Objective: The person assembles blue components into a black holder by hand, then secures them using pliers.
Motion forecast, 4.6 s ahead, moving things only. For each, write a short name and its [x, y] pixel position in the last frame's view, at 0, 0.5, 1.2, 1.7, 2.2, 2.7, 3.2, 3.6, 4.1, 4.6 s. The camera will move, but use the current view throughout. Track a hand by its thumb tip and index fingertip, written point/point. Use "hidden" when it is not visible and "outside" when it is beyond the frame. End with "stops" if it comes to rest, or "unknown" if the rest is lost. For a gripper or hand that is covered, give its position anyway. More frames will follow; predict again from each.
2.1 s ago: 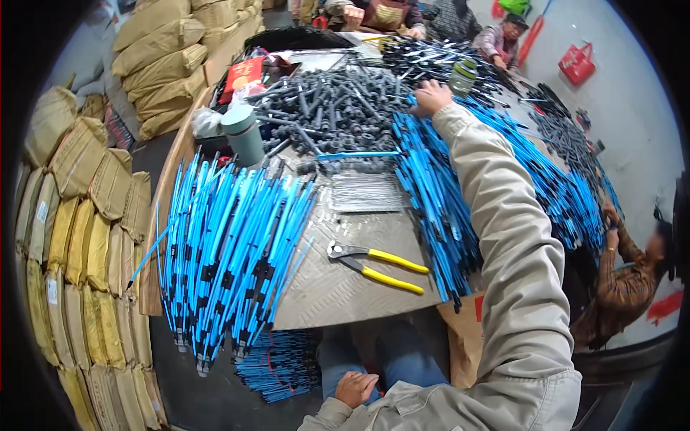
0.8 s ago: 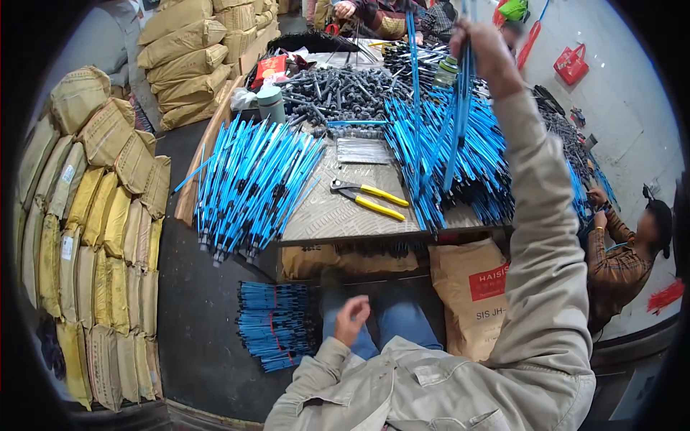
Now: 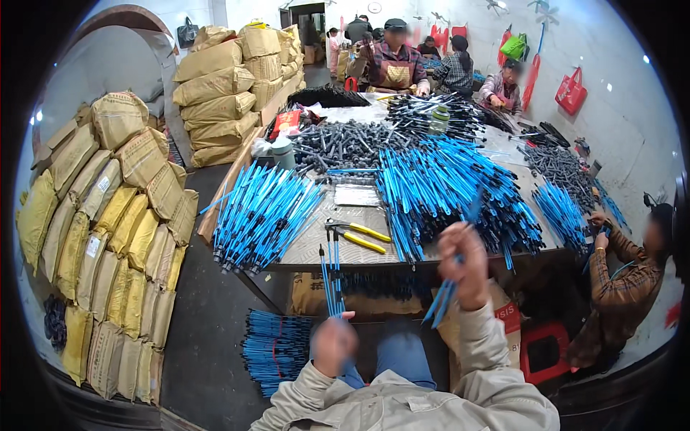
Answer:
bundle of blue ribs with black tips: [333, 289] [395, 297] [355, 313] [360, 323] [363, 343] [286, 326] [330, 318] [326, 317] [315, 325] [319, 333]
left hand: [337, 322]/[351, 316] [378, 336]/[392, 334] [363, 315]/[362, 303] [342, 313]/[346, 308] [323, 316]/[340, 319] [270, 311]/[280, 310] [328, 309]/[323, 302] [317, 313]/[320, 307] [293, 326]/[303, 319] [312, 327]/[326, 325]
right hand: [460, 230]/[447, 232] [393, 302]/[384, 297] [366, 323]/[363, 307] [355, 324]/[353, 317] [365, 323]/[364, 317] [371, 334]/[366, 312] [358, 337]/[352, 316] [353, 338]/[350, 328] [383, 192]/[378, 191] [400, 177]/[409, 179]

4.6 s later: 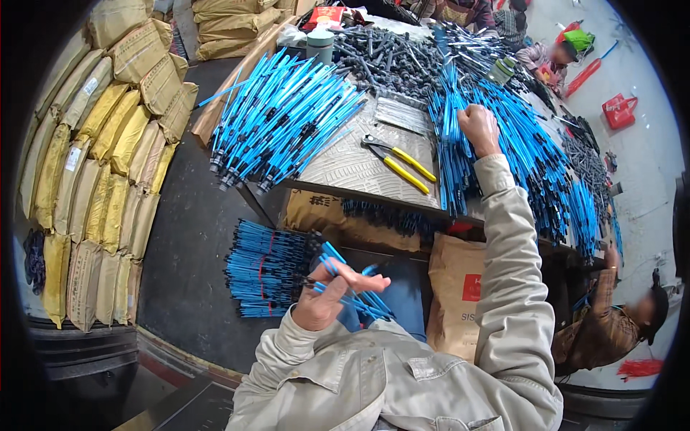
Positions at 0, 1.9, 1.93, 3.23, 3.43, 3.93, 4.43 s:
bundle of blue ribs with black tips: [347, 286] [343, 241] [343, 244] [344, 262] [362, 258] [333, 266] [333, 268]
left hand: [340, 277]/[356, 275] [345, 220]/[350, 218] [339, 219]/[343, 218] [338, 230]/[355, 219] [350, 228]/[368, 214] [319, 236]/[317, 224] [328, 243]/[336, 235]
right hand: [457, 112]/[465, 117] [393, 281]/[396, 277] [395, 278]/[398, 274] [511, 231]/[509, 231] [419, 281]/[424, 279] [419, 143]/[409, 147] [401, 111]/[398, 115]

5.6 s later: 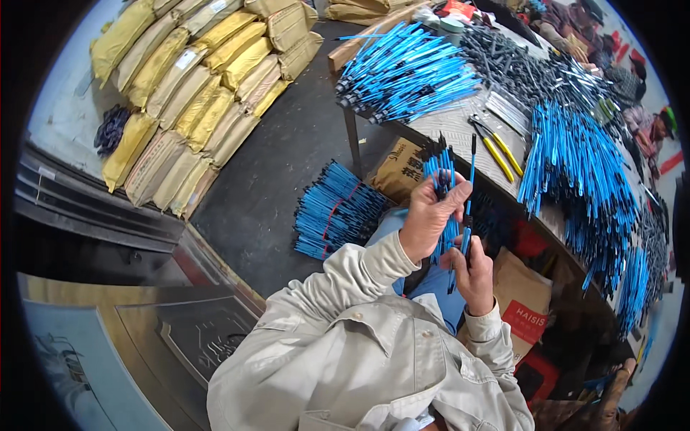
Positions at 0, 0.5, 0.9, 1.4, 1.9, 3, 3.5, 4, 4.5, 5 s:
bundle of blue ribs with black tips: [444, 199] [467, 223] [443, 224] [407, 211] [412, 223] [446, 205] [440, 209] [439, 212] [445, 217] [460, 217]
left hand: [461, 187]/[461, 181] [469, 236]/[477, 224] [472, 251]/[481, 232] [423, 231]/[432, 219] [433, 218]/[439, 219] [456, 181]/[456, 170] [432, 178]/[440, 176] [446, 181]/[451, 181] [449, 184]/[457, 186] [469, 196]/[477, 200]
right hand: [453, 254]/[453, 243] [460, 268]/[454, 245] [531, 122]/[533, 122] [544, 137]/[554, 139] [567, 125]/[564, 131] [531, 142]/[532, 143] [554, 119]/[560, 123] [570, 197]/[569, 194] [525, 264]/[535, 258] [476, 252]/[484, 243]

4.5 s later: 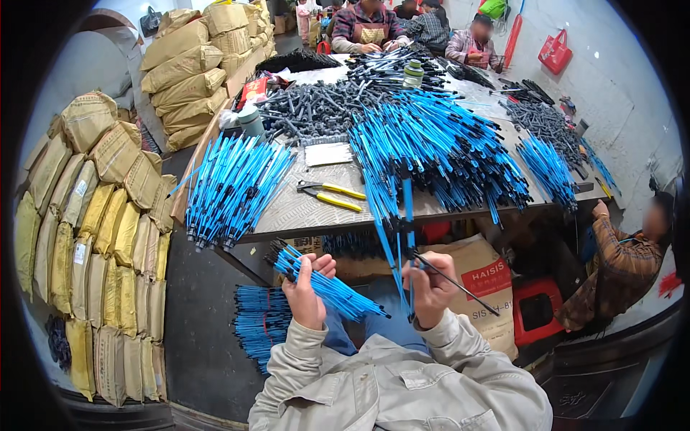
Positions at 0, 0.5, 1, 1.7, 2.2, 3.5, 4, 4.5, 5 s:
bundle of blue ribs with black tips: [323, 284] [330, 278] [332, 278] [374, 299] [378, 300] [385, 296] [394, 299] [390, 300] [385, 311]
left hand: [307, 259]/[316, 255] [322, 260]/[332, 256] [335, 280]/[336, 272] [390, 310]/[393, 298] [394, 314]/[399, 294] [402, 315]/[402, 307] [404, 318]/[405, 310] [402, 320]/[405, 308] [410, 325]/[413, 313]
right hand: [404, 272]/[410, 260] [364, 292]/[366, 280] [366, 289]/[367, 278] [381, 309]/[383, 294] [378, 313]/[376, 302] [389, 312]/[385, 305] [395, 316]/[391, 308] [390, 313]/[391, 300] [399, 297]/[372, 287]

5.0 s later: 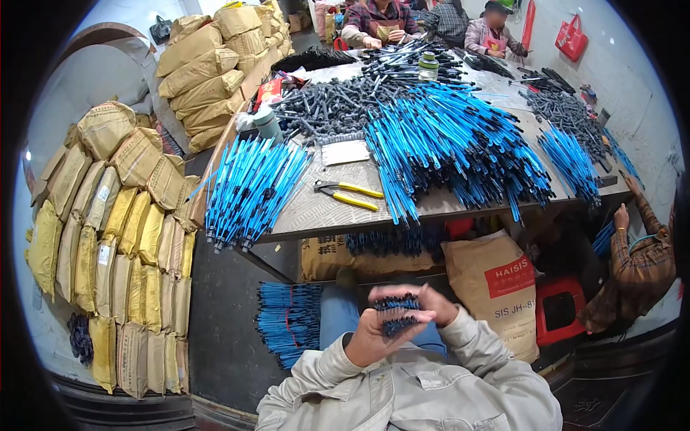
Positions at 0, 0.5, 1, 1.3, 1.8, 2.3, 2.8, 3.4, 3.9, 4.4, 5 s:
bundle of blue ribs with black tips: [397, 312] [405, 309] [406, 313] [393, 314] [392, 322] [388, 318] [387, 315] [381, 312] [382, 311] [384, 312] [390, 316]
left hand: [420, 327]/[423, 315] [420, 332]/[424, 320] [423, 334]/[428, 325] [417, 341]/[424, 330] [413, 345]/[419, 333] [413, 342]/[418, 332] [409, 338]/[418, 325] [405, 328]/[414, 320] [407, 327]/[414, 319] [408, 326]/[416, 320] [410, 336]/[417, 327]
right hand: [413, 297]/[387, 287] [396, 323]/[382, 317] [391, 330]/[382, 320] [399, 312]/[381, 317] [407, 298]/[371, 312] [399, 325]/[373, 326] [405, 329]/[373, 322] [405, 339]/[381, 321] [395, 356]/[375, 338] [391, 358]/[377, 345] [390, 351]/[375, 340]

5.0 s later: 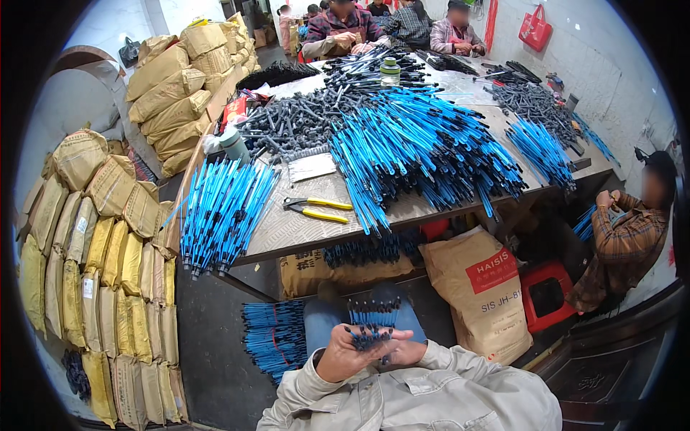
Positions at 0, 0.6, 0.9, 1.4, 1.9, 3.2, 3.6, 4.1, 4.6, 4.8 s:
bundle of blue ribs with black tips: [372, 326] [375, 350] [364, 346] [320, 293] [291, 243] [299, 231] [295, 234] [297, 233] [293, 236] [289, 232]
yellow-handled pliers: [317, 208] [317, 208] [317, 208] [317, 208] [316, 200] [316, 183] stops
left hand: [392, 345]/[398, 336] [393, 370]/[404, 360] [378, 384]/[393, 363] [337, 320]/[347, 307] [306, 260]/[310, 250] [309, 237]/[318, 225] [298, 242]/[310, 231] [305, 240]/[311, 229] stops
right hand: [378, 361]/[362, 351] [392, 351]/[346, 322] [394, 326]/[337, 296] [348, 235]/[302, 250] [321, 218]/[319, 202] [330, 163]/[331, 162] [314, 166]/[316, 165] [307, 158]/[302, 157] [314, 218]/[304, 207] [301, 224]/[290, 211]

